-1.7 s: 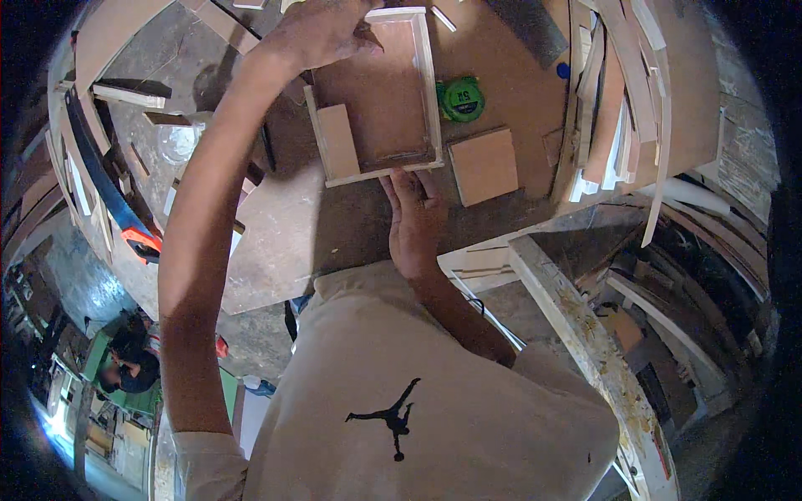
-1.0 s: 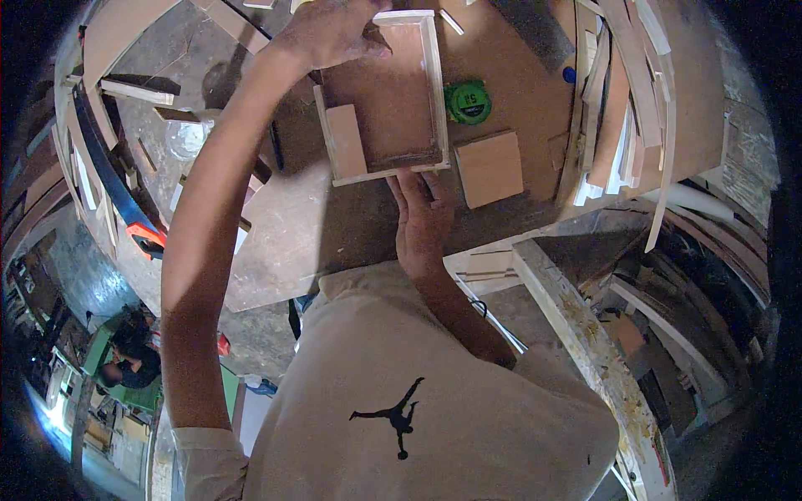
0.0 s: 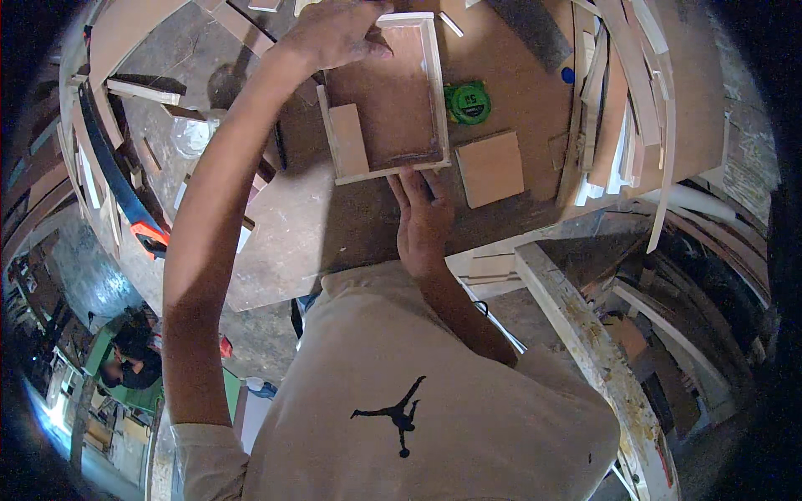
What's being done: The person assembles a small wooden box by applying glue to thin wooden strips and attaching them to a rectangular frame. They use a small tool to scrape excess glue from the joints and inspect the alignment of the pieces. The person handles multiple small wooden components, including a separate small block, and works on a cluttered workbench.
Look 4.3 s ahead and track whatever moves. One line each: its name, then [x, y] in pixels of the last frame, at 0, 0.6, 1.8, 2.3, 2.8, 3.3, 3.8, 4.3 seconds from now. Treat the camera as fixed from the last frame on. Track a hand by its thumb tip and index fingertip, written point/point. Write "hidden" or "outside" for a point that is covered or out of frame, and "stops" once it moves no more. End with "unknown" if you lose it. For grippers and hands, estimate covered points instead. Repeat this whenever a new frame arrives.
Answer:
left hand: [380, 51]/[379, 7] [387, 52]/[380, 12] [385, 49]/[383, 10] [380, 48]/[389, 3] [382, 51]/[392, 4] [388, 52]/[399, 16] [382, 50]/[392, 9] [381, 47]/[392, 3]
right hand: [411, 172]/[411, 164] [406, 174]/[408, 164] [388, 176]/[390, 168] [418, 173]/[406, 167] [423, 173]/[415, 161] [431, 182]/[475, 163] [433, 173]/[434, 159] [435, 173]/[431, 164]

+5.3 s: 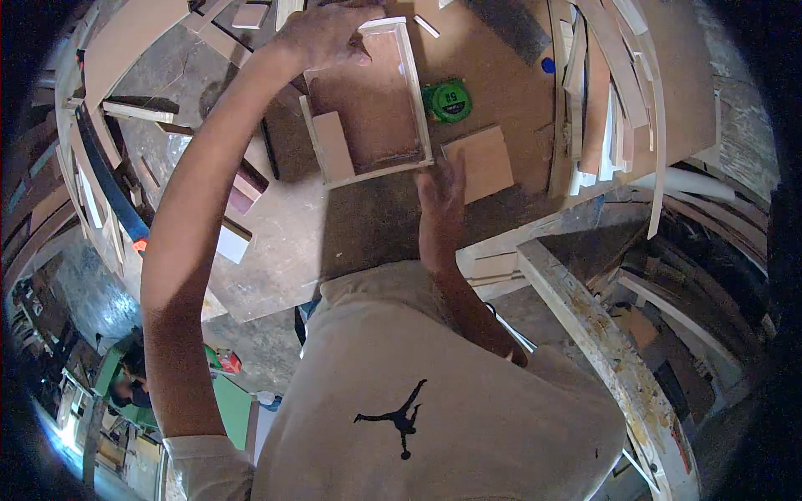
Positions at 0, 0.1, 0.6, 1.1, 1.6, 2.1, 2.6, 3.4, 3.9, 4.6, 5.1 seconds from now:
right hand: [425, 177]/[443, 154] [421, 186]/[448, 154] [442, 174]/[444, 150] [416, 172]/[433, 151] [409, 176]/[411, 158] [403, 167]/[422, 145] [403, 163]/[417, 146] [395, 175]/[395, 161] [396, 173]/[394, 160] [340, 189]/[343, 177] [340, 190]/[342, 176]

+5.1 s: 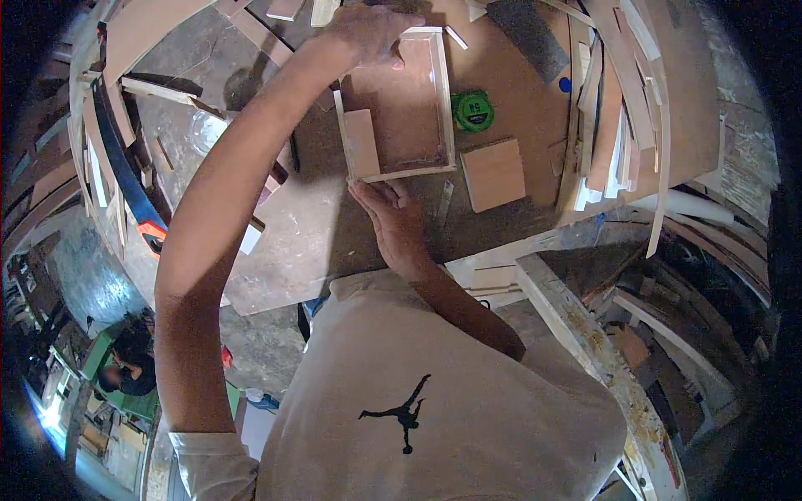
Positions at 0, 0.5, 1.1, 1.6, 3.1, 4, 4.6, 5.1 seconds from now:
left hand: [396, 67]/[407, 32] [393, 65]/[411, 25] [398, 56]/[413, 15] [398, 51]/[411, 15] [269, 281]/[274, 266] [248, 272]/[264, 284] [249, 266]/[262, 274] [275, 268]/[289, 242]
right hand: [361, 188]/[363, 174] [362, 191]/[363, 174] [377, 224]/[395, 178] [362, 216]/[371, 176] [302, 296]/[283, 282] [342, 174]/[355, 125] [350, 169]/[362, 132] [336, 266]/[324, 228]

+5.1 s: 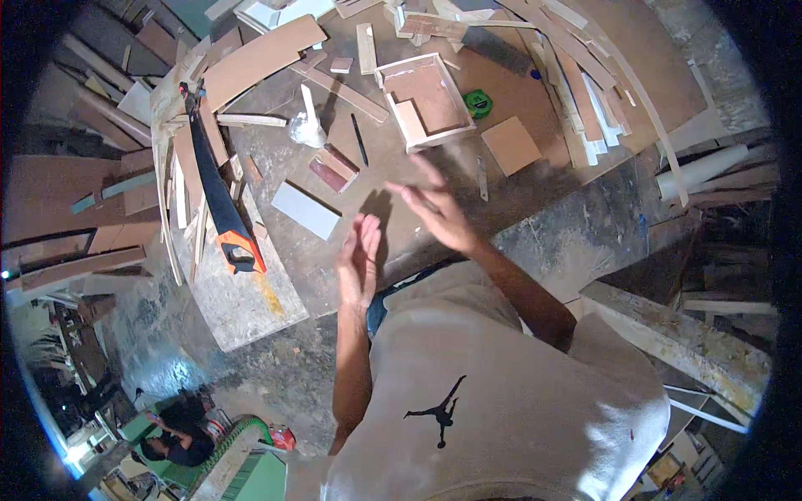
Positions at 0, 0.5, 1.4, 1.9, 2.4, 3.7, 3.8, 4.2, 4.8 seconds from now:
left hand: [353, 231]/[364, 217] [355, 231]/[361, 219] [336, 240]/[344, 227] [235, 164]/[242, 152] [288, 234]/[286, 211] [319, 269]/[318, 256] [319, 268]/[318, 257] [309, 256]/[313, 248] [321, 263]/[328, 256]
right hand: [406, 199]/[393, 182] [366, 239]/[358, 221] [383, 270]/[386, 282] [366, 249]/[362, 239] [375, 248]/[372, 243] [325, 266]/[328, 255] [325, 264]/[329, 253] [369, 257]/[368, 247] [356, 261]/[352, 256]

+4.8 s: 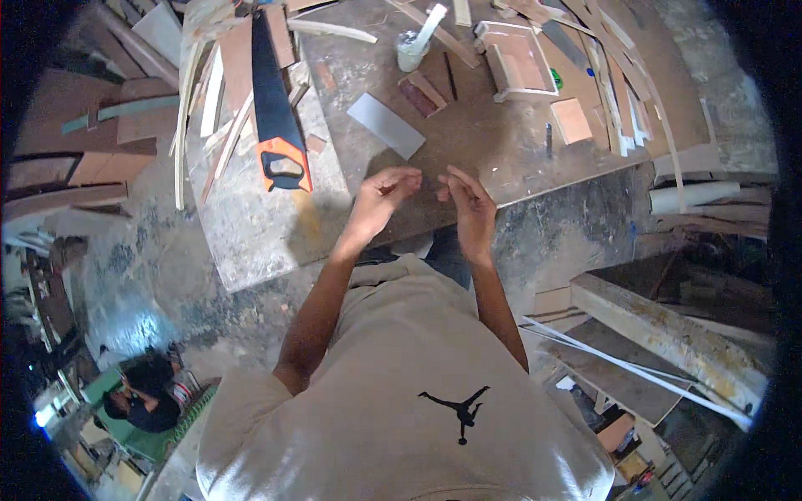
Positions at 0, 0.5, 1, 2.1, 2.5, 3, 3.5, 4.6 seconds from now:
left hand: [408, 179]/[414, 175] [364, 182]/[371, 186] [369, 191]/[373, 176] [357, 192]/[373, 186] [344, 164]/[380, 147] [303, 139]/[340, 115] [285, 136]/[317, 123] [275, 147]/[310, 131]
right hand: [457, 180]/[447, 176] [447, 177]/[436, 174] [443, 187]/[441, 179] [456, 190]/[447, 184] [430, 195]/[423, 187] [348, 230]/[352, 177] [305, 215]/[334, 145] [310, 231]/[321, 154]

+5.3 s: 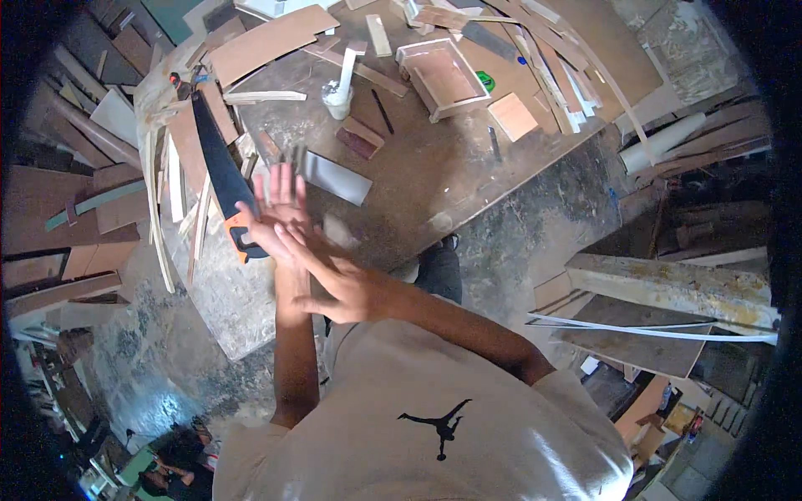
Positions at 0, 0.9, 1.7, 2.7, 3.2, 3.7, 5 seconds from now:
small flat wooden block: [357, 48] [357, 48] [357, 48] [354, 17] [432, 85] [443, 138] [407, 137]
small L-shaped wooden piece: [327, 43] [327, 43] [321, 40] [364, 15] [453, 94] [481, 170] [441, 163]
left hand: [237, 205]/[262, 175] [232, 168]/[271, 133] [318, 54]/[321, 50] [358, 31]/[359, 16] [428, 117]/[428, 79] [445, 171]/[448, 119] [400, 177]/[403, 120]
right hand: [296, 302]/[286, 225] [295, 269]/[296, 186] [407, 181]/[407, 187] [411, 172]/[413, 171] [440, 142]/[465, 107] [457, 191]/[498, 141] [414, 189]/[443, 138]

